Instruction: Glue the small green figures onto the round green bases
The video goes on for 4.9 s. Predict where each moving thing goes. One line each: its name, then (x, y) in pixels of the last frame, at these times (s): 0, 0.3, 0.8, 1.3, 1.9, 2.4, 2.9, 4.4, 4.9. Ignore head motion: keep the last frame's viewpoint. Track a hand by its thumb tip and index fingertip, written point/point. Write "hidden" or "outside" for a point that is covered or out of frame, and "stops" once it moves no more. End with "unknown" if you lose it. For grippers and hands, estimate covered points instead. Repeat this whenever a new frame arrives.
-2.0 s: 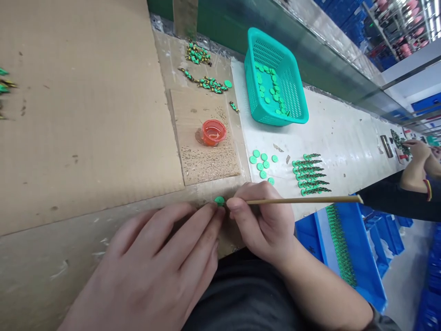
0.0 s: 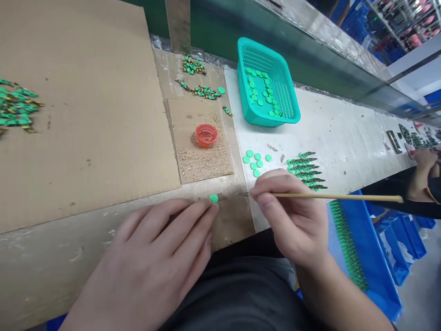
thin wooden glue brush: (320, 196) (290, 231) (276, 259) (284, 252) (282, 245) (296, 294) (291, 220) (264, 169) (253, 167)
round green base: (214, 198) (212, 199) (221, 211) (213, 208) (213, 208) (213, 208) (213, 208) (216, 203) (215, 202)
small green and gold figure: hidden hidden hidden hidden (171, 244) (233, 278) (218, 206) (226, 209) (225, 209)
left hand: (203, 236)/(220, 210) (209, 234)/(222, 211) (204, 240)/(223, 225) unknown
right hand: (256, 196)/(249, 197) (257, 206)/(245, 207) (243, 230)/(228, 223) (258, 230)/(245, 234) (255, 232)/(248, 234) (239, 273)/(239, 273) (281, 215)/(270, 200) (225, 199)/(238, 209) (218, 200)/(234, 209)

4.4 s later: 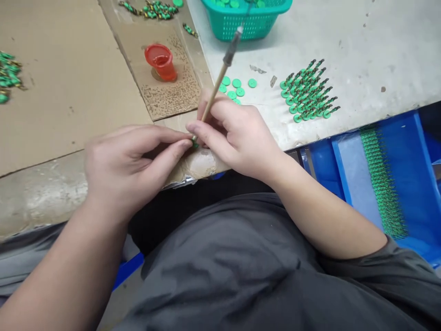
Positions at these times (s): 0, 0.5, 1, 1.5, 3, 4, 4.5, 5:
thin wooden glue brush: (219, 81) (206, 82) (247, 77) (225, 105) (248, 101) (224, 105) (214, 134) (273, 108)
left hand: (189, 141)/(190, 140) (188, 140)/(188, 138) (189, 139)/(190, 141) (188, 139)/(190, 144) (189, 146)/(192, 140) (183, 143)/(189, 147) (181, 142)/(187, 151) (175, 144)/(185, 132)
right hand: (182, 125)/(202, 137) (179, 129)/(200, 139) (197, 110)/(207, 124) (189, 134)/(195, 148) (202, 131)/(218, 150) (171, 135)/(193, 149) (171, 143)/(184, 156) (225, 120)/(241, 137)

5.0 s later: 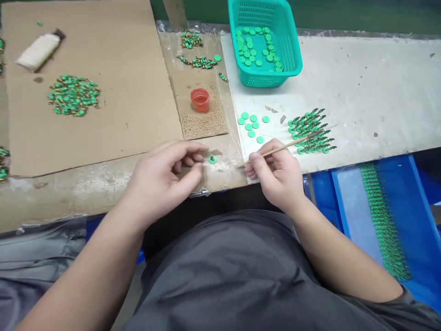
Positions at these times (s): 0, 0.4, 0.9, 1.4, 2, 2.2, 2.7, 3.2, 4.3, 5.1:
thin wooden glue brush: (283, 147) (278, 144) (258, 136) (253, 138) (239, 139) (228, 139) (290, 154) (282, 173) (420, 164) (336, 128)
round green base: (212, 160) (214, 161) (214, 162) (218, 161) (215, 164) (217, 163) (220, 161) (251, 150) hidden hidden
small green and gold figure: (212, 157) (213, 160) (212, 160) (215, 159) (214, 162) (216, 160) (220, 153) (245, 139) hidden hidden
round green base: hidden hidden hidden hidden hidden hidden hidden hidden (264, 132) (218, 144)
left hand: (202, 162)/(211, 153) (211, 164)/(218, 154) (212, 162)/(214, 161) (212, 161)/(212, 165) (213, 161)/(210, 166) (212, 162)/(211, 165) (220, 155)/(217, 158) (267, 132)/(239, 146) (277, 120)/(269, 125) (196, 152)/(200, 152)
right hand: (247, 153)/(255, 163) (242, 154)/(249, 165) (223, 150)/(232, 165) (220, 153)/(227, 166) (212, 154)/(213, 161) (210, 152)/(217, 164) (260, 156)/(264, 168) (266, 177)/(265, 188) (395, 173)/(426, 157) (331, 117)/(317, 130)

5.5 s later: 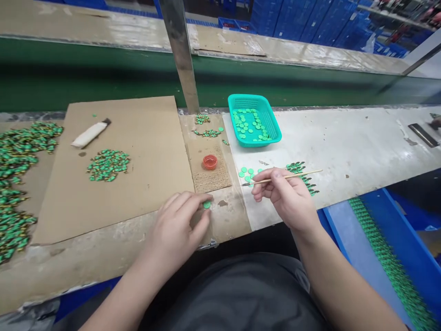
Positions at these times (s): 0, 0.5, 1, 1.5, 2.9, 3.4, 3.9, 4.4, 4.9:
thin wooden glue brush: (283, 177) (266, 172) (252, 139) (224, 142) (252, 194) (250, 199) (248, 199) (252, 172) (219, 138)
round green base: (207, 205) (209, 210) (212, 208) stops
left hand: (205, 207)/(210, 202) (207, 219)/(209, 207) (210, 220)/(214, 214) (209, 226)/(216, 219) (212, 228)/(219, 217) (211, 228)/(220, 217) (211, 228)/(219, 218) (213, 228)/(221, 216) (212, 226)/(217, 215)
right hand: (269, 169)/(256, 178) (240, 174)/(241, 173) (225, 154)/(230, 160) (207, 155)/(217, 165) (224, 200)/(227, 205) (220, 206)/(220, 214) (219, 206)/(219, 212) (223, 183)/(223, 187) (204, 153)/(215, 163)

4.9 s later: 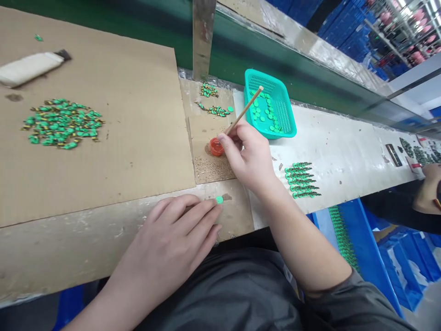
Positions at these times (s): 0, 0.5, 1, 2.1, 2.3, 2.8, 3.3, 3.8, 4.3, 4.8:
thin wooden glue brush: (240, 117) (247, 135) (234, 151) (261, 188) (260, 188) (261, 186) (262, 189) (287, 194) (253, 229) (267, 237)
round green base: (219, 200) (220, 199) (219, 199) (220, 199) (220, 199) (220, 199) (219, 199) (220, 200) (226, 206) (223, 210)
left hand: (215, 223)/(221, 210) (215, 223)/(222, 209) (215, 224)/(222, 210) (214, 225)/(227, 213) (214, 225)/(225, 213) (216, 226)/(223, 211) (215, 224)/(221, 210) (217, 223)/(223, 208) (215, 221)/(228, 212) (109, 212)/(122, 204)
right hand: (217, 133)/(228, 148) (219, 153)/(227, 166) (214, 163)/(219, 174) (226, 198)/(229, 204) (226, 198)/(229, 204) (228, 196)/(230, 202) (232, 199)/(228, 201) (251, 194)/(251, 197) (241, 214)/(227, 210) (253, 224)/(245, 225)

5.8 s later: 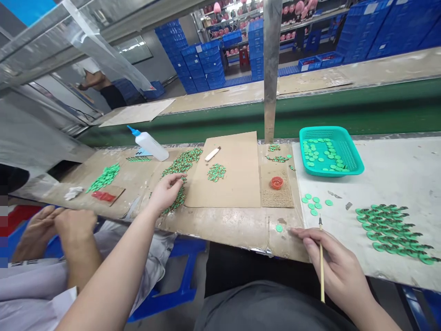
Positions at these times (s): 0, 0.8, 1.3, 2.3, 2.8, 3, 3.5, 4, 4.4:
thin wooden glue brush: (321, 258) (326, 266) (324, 232) (318, 211) (311, 217) (317, 212) (310, 206) (296, 209) (327, 215)
small green and gold figure: (183, 178) (288, 231) (273, 220) (283, 221) stops
left hand: (187, 175)/(184, 177) (290, 238)/(283, 228) (275, 218)/(269, 214) (282, 223)/(285, 222) (283, 225)/(289, 224) (283, 226)/(291, 224) (284, 224)/(286, 222) stops
right hand: (304, 241)/(296, 239) (283, 232)/(287, 238) (321, 234)/(307, 211) (297, 221)/(296, 228) (296, 223)/(292, 226) (296, 223)/(294, 228) (285, 219)/(285, 228) (281, 220)/(277, 221) (292, 220)/(290, 228)

